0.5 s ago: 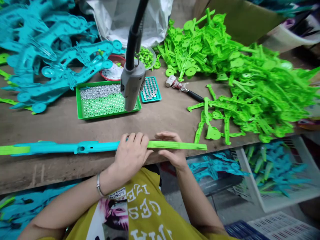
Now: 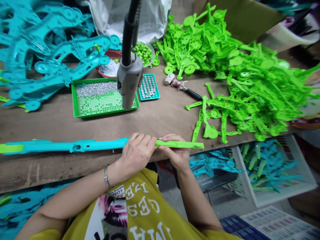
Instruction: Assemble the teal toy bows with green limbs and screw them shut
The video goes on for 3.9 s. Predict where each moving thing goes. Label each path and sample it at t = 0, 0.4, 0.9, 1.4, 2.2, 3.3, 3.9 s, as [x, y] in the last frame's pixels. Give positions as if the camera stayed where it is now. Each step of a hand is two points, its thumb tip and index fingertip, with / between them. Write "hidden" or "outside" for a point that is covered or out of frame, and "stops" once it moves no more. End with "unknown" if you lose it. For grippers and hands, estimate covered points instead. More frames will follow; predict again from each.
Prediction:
assembled teal bow with green limbs: [78, 147] [79, 145] [105, 142] [136, 139] [135, 138] [129, 142] [137, 139]
left hand: [158, 146]/[153, 144] [162, 145]/[156, 146] [99, 153]/[91, 128] [76, 153]/[74, 143] [57, 155]/[61, 143] [42, 159]/[56, 152] [73, 160]/[69, 149]
right hand: [160, 146]/[164, 141] [172, 144]/[174, 141] [191, 133]/[196, 126] unknown

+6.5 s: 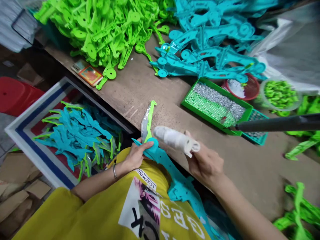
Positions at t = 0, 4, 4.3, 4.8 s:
black-handled hammer with wrapped head: [191, 147] [298, 152] stops
right hand: [183, 149]/[175, 136] outside outside outside/[262, 238]

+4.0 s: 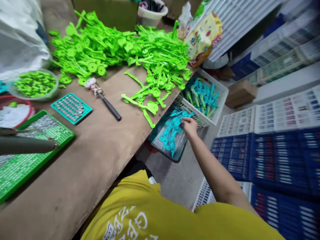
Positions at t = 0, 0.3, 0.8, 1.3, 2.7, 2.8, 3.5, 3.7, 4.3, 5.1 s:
teal bow half shell: hidden hidden [169, 127] [179, 121] [63, 175] [63, 175] [66, 175] [61, 182] [47, 199] [42, 202]
thin wire harness with LEDs: hidden hidden hidden [177, 120] [18, 212] stops
right hand: [179, 117]/[179, 116] [170, 124]/[172, 123] [163, 118]/[162, 118] [158, 134]/[162, 131] [89, 114]/[84, 115] [86, 113]/[82, 115] [85, 117]/[82, 118] [83, 115]/[83, 117] [78, 159]/[77, 160] [81, 120]/[78, 122]

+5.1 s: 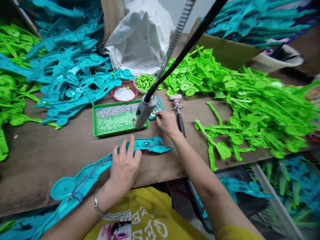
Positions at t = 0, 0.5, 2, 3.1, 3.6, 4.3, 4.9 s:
teal bow half shell: [118, 153] [118, 156] [117, 150] [119, 153] [110, 158] [118, 155] [118, 155]
thin wire harness with LEDs: [107, 160] [107, 160] [107, 160] [97, 150] [107, 146] [120, 144] [117, 144]
left hand: [135, 155]/[136, 155] [134, 156]/[135, 156] [134, 164]/[131, 144] [71, 157]/[69, 162] [103, 164]/[100, 153] [90, 163]/[89, 162] [91, 164]/[89, 164]
right hand: [160, 117]/[156, 117] [157, 132]/[156, 131] [155, 150]/[154, 151] [148, 152]/[146, 149] [143, 149]/[138, 147] [157, 148]/[153, 147] [150, 153]/[150, 146]

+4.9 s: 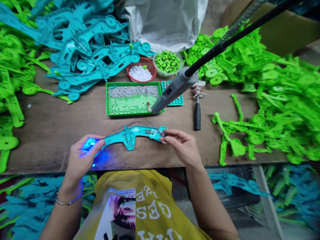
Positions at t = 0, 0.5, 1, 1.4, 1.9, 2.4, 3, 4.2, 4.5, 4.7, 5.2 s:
thin wire harness with LEDs: [134, 125] [135, 126] [121, 146] [134, 154] [143, 149] [154, 148] [143, 149] [116, 136] stops
green bow limb with round hub: [225, 133] [225, 133] [225, 133] [225, 133] [225, 133] [225, 133] [225, 133] [231, 123] [192, 122] [186, 122] [172, 126]
left hand: [105, 142]/[102, 141] [117, 141]/[121, 133] [119, 145]/[128, 140] [97, 151]/[108, 154] [18, 145]/[26, 145] [97, 138]/[89, 126] [161, 156]/[161, 159] [161, 149]/[163, 152] [159, 151]/[160, 153] [156, 151]/[158, 152] [153, 153]/[156, 155]
right hand: [165, 138]/[165, 131] [156, 146]/[156, 140] [126, 143]/[116, 144] [187, 135]/[195, 136] [264, 135]/[278, 133] [185, 144]/[188, 142] [177, 152]/[173, 151] [218, 129]/[218, 127] [185, 127]/[187, 123] [179, 127]/[181, 123] [168, 132]/[175, 122]

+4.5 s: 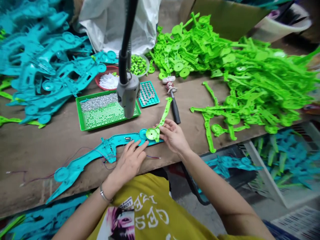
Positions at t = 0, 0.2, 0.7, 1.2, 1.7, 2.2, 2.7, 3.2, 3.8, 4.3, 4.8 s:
black-handled hammer with wrapped head: [173, 99] [173, 99] [173, 99] [173, 99] [173, 99] [173, 100] [168, 102] [168, 95] stops
teal bow half shell: [107, 148] [107, 148] [107, 148] [107, 148] [107, 148] [93, 152] [89, 154] [83, 158] [78, 160] stops
thin wire harness with LEDs: [100, 153] [100, 153] [100, 153] [100, 153] [100, 153] [100, 153] [100, 153] [71, 159] [80, 153] [85, 149] [80, 149]
green bow limb with round hub: [162, 121] [157, 122] [147, 128] [146, 126] [147, 133] [146, 133] [146, 133] [146, 133] [140, 137] [141, 137] [137, 144]
left hand: [142, 156]/[145, 157] [139, 157]/[142, 157] [135, 160]/[139, 160] [135, 160]/[139, 160] [132, 162]/[137, 163] [130, 160]/[135, 159] [127, 161]/[133, 161] [123, 153]/[127, 153] [126, 141]/[128, 123] [144, 154]/[141, 146] [137, 151]/[136, 145]
right hand: [159, 127]/[163, 121] [153, 128]/[158, 122] [147, 135]/[153, 122] [145, 134]/[147, 129] [147, 142]/[148, 137] [173, 123]/[176, 115] [179, 123]/[177, 115] [149, 138]/[144, 135] [144, 138]/[144, 138] [142, 139]/[148, 130] [137, 141]/[141, 131]

